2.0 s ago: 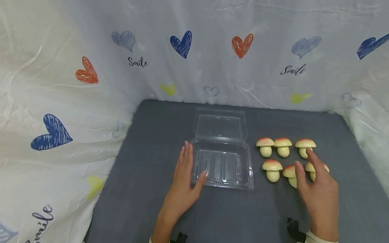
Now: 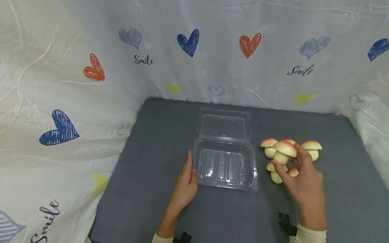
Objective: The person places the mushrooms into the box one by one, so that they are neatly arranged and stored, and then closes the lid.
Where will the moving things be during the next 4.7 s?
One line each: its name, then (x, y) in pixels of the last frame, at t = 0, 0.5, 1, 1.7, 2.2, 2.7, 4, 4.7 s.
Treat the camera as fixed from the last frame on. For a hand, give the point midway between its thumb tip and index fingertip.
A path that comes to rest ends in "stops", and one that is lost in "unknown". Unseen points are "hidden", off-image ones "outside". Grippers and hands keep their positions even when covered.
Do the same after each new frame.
toy mushroom with red-tipped cap: (283, 151) (245, 150) (221, 152) (211, 153) stops
toy mushroom with red-tipped cap: (294, 173) (294, 173) (294, 173) (294, 173) (294, 173) (294, 173) (294, 173) (305, 173)
right hand: (284, 154) (246, 154) (221, 155) (210, 156) (207, 156) (223, 153) (296, 176) (304, 172)

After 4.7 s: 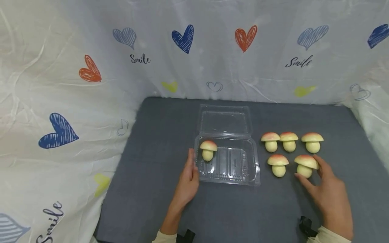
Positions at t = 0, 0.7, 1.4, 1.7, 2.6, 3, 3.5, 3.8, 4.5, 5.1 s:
toy mushroom with red-tipped cap: (306, 165) (263, 151) (232, 149) (227, 151) stops
right hand: (305, 165) (264, 154) (231, 151) (226, 153) (224, 153) (223, 153) (225, 153) (235, 149) (276, 153) (275, 163)

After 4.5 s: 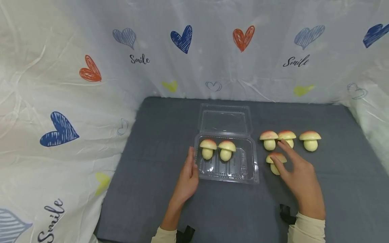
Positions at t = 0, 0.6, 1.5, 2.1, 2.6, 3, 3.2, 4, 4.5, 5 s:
toy mushroom with red-tipped cap: (276, 163) (276, 163) (274, 154) (252, 150) (242, 149) (241, 150) stops
right hand: (274, 151) (273, 161) (275, 156) (253, 153) (243, 152) (241, 152) (240, 152) (238, 151) stops

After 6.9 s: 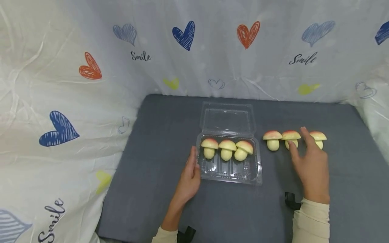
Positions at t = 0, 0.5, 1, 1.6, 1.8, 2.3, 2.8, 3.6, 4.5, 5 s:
toy mushroom with red-tipped cap: (317, 140) (317, 140) (317, 140) (316, 140) (315, 142) (312, 139) (289, 138) (240, 149) (212, 161) (208, 163)
right hand: (296, 136) (316, 139) (316, 141) (318, 141) (319, 143) (314, 142) (291, 143) (242, 152) (214, 163) (210, 166)

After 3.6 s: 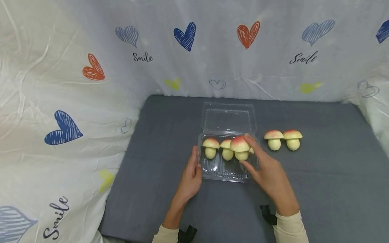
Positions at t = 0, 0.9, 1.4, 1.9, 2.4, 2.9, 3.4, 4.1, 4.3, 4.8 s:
toy mushroom with red-tipped cap: (241, 148) (214, 160) (209, 162) (209, 163) stops
right hand: (243, 151) (216, 162) (212, 165) (212, 165) (212, 166) (211, 165) (213, 164) (255, 139) (271, 135) (287, 135)

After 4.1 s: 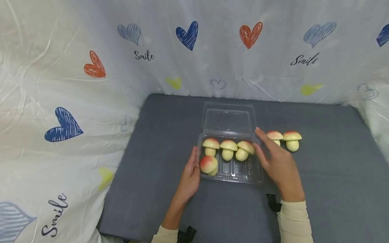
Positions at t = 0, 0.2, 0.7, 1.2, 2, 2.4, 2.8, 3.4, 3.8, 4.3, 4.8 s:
toy mushroom with red-tipped cap: (292, 140) (292, 140) (292, 140) (292, 140) (292, 139) (293, 139) (298, 138) (292, 137) (282, 136) (262, 142) (238, 153)
right hand: (255, 140) (271, 136) (287, 136) (293, 138) (293, 138) (295, 139) (300, 138) (293, 138) (283, 139) (262, 145) (240, 157)

